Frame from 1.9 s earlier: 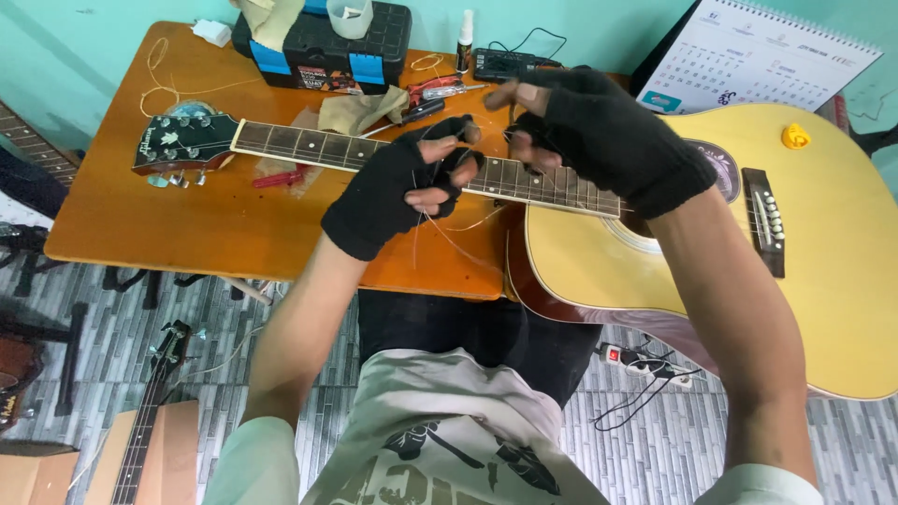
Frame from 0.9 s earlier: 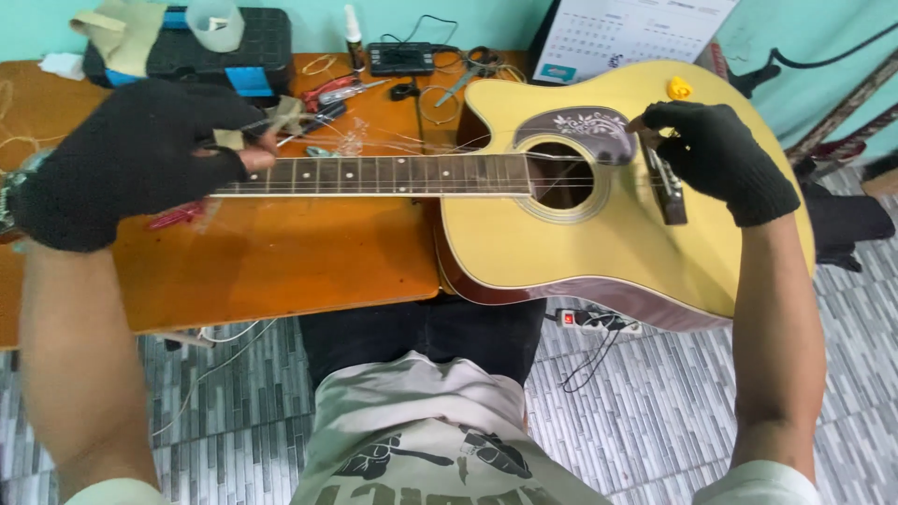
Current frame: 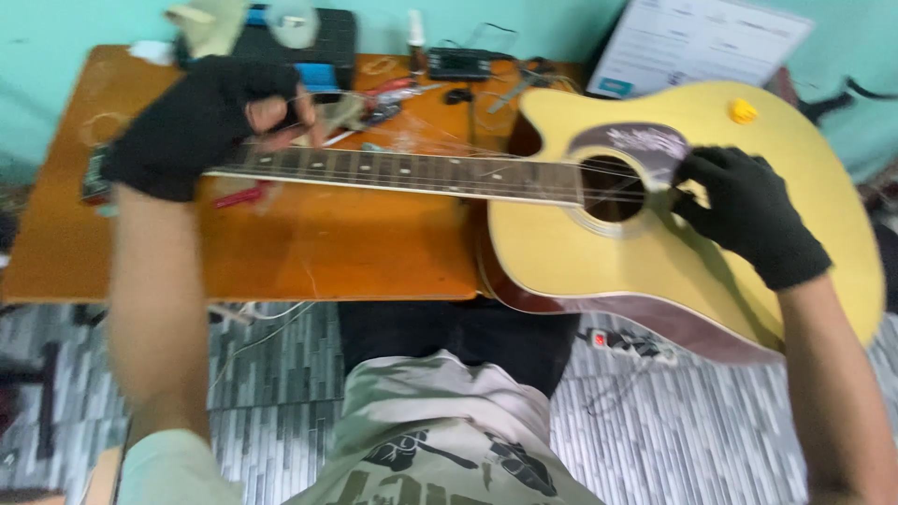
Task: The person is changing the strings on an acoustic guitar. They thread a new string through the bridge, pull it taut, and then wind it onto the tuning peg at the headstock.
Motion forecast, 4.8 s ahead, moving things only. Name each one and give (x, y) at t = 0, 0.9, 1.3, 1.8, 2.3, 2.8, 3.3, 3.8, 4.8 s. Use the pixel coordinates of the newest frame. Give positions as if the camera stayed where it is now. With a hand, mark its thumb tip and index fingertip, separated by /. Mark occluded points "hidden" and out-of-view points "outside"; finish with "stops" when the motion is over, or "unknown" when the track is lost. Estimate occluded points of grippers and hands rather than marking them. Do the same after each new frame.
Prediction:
loose metal guitar strings: (407, 140) (340, 145) (350, 177) (378, 194) (395, 191) (409, 202) (415, 196) (436, 201) (446, 213)
left hand: (296, 112)/(316, 134) (301, 135)/(317, 154) (323, 159)/(341, 172) (342, 166)/(367, 190) (281, 140)/(303, 166) (377, 227)/(368, 182) (375, 196)/(388, 195) (372, 174)/(378, 165) (391, 188)/(395, 153)
right hand: (677, 195)/(679, 184) (510, 224)/(519, 200) (398, 166)/(396, 151) (406, 175)/(401, 176) (449, 186)/(447, 210) (446, 195)/(448, 205) (474, 207)/(455, 203) (505, 220)/(495, 234) (550, 222)/(514, 207)

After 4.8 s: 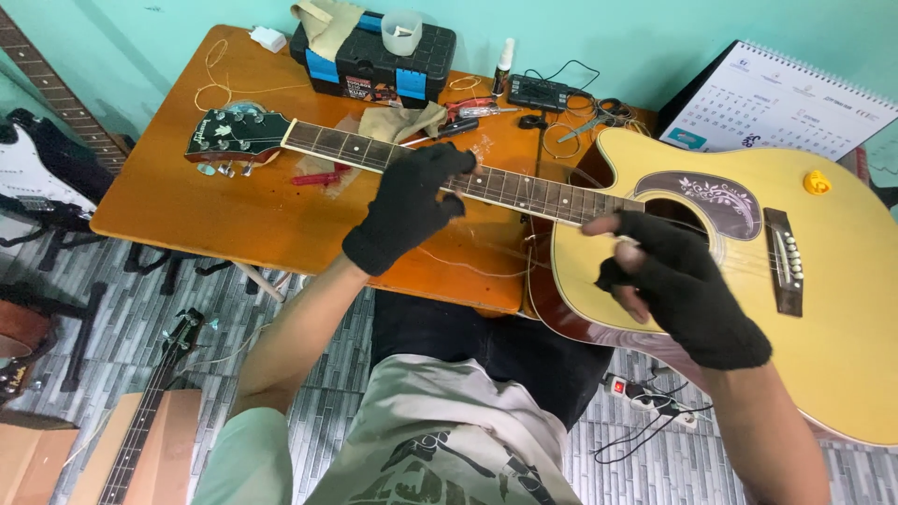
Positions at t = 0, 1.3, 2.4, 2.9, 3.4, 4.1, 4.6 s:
loose metal guitar strings: (519, 224) (533, 259) (548, 265) (552, 266) (546, 287) (550, 252) (544, 250)
left hand: (466, 194)/(478, 162) (510, 260)/(546, 246) (544, 271)/(547, 261) (532, 276)/(542, 267) (532, 291)/(538, 282) (524, 271)/(537, 252) (533, 256)/(542, 234)
right hand: (625, 248)/(591, 229) (585, 303)/(550, 300) (555, 283)/(572, 272) (562, 262)/(567, 260) (571, 257)/(572, 267) (590, 242)/(588, 252) (565, 248)/(571, 241)

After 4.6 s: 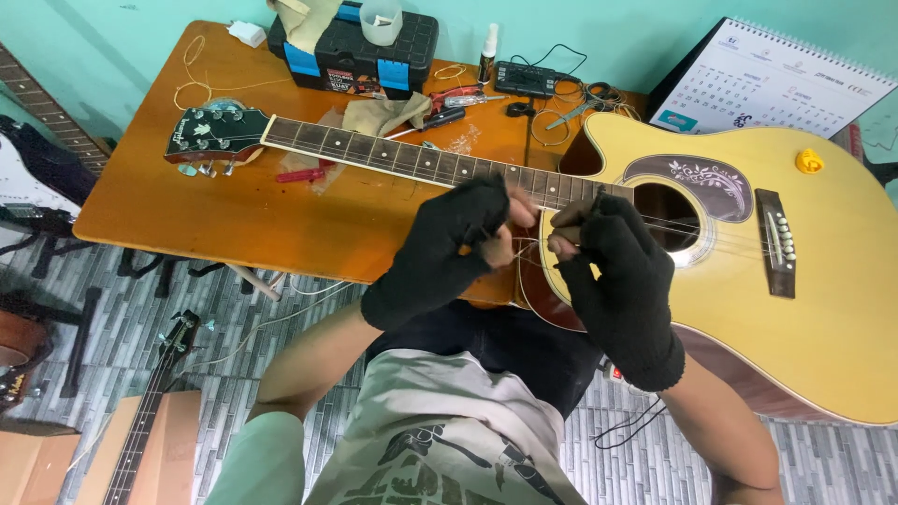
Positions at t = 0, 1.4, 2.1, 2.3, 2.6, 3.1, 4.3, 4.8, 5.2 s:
loose metal guitar strings: (533, 240) (539, 244) (541, 250) (542, 247) (534, 250) (537, 236) (487, 203) (508, 213) (491, 213)
left hand: (522, 246)/(531, 223) (526, 246)/(530, 225) (531, 252)/(531, 240) (530, 245)/(543, 236) (527, 249)/(540, 233) (504, 242)/(528, 228) (444, 159)/(446, 163) (443, 160)/(449, 179) (448, 167)/(452, 184)
right hand: (555, 236)/(561, 229) (549, 255)/(566, 251) (550, 258)/(569, 256) (552, 251)/(565, 253) (551, 270)/(565, 262) (552, 245)/(560, 233) (496, 455)/(469, 431) (814, 249)/(815, 242) (784, 246)/(781, 238)

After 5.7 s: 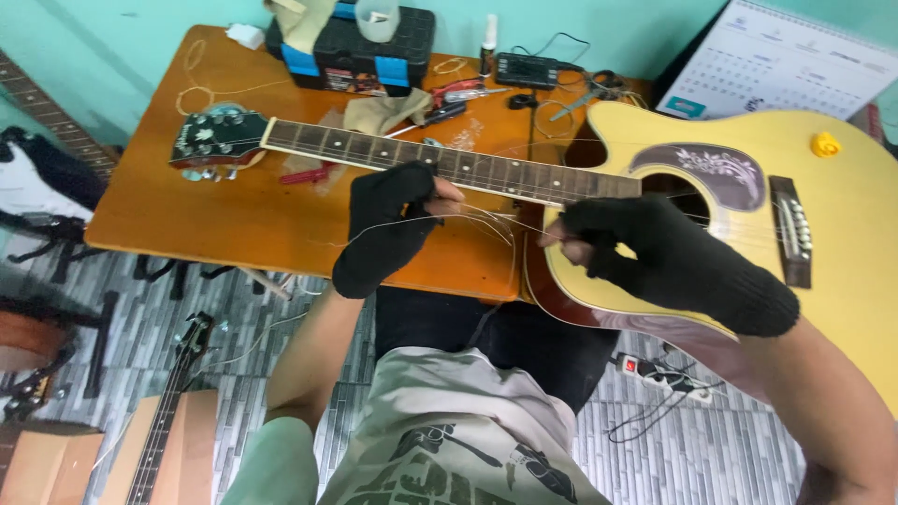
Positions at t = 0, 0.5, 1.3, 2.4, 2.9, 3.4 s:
loose metal guitar strings: (491, 217) (441, 193) (415, 224) (429, 157) (567, 136) (571, 147)
left hand: (458, 197)/(462, 197) (405, 189)/(416, 196) (374, 178)/(386, 202) (378, 158)/(395, 176) unknown
right hand: (567, 248)/(546, 242) (488, 137)/(483, 157) (350, 195)/(367, 119) (669, 115)/(675, 119) (840, 283)/(847, 269) (852, 270)/(827, 285)

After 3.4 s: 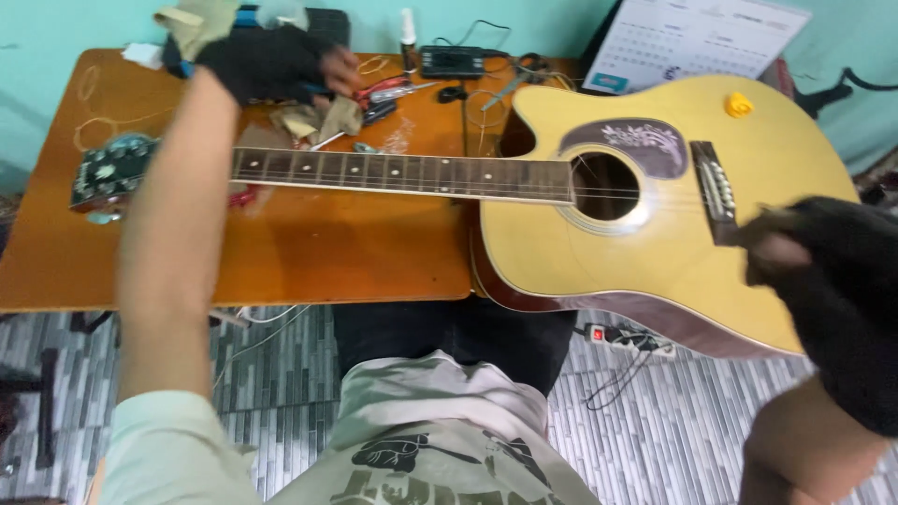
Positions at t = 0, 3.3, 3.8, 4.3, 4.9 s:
loose metal guitar strings: (491, 140) (445, 167) (81, 95) (33, 120) (66, 180)
right hand: (758, 232)/(740, 248) (718, 176)/(706, 172) (137, 68)/(142, 69) (54, 96)/(75, 105) (75, 167)/(85, 174)

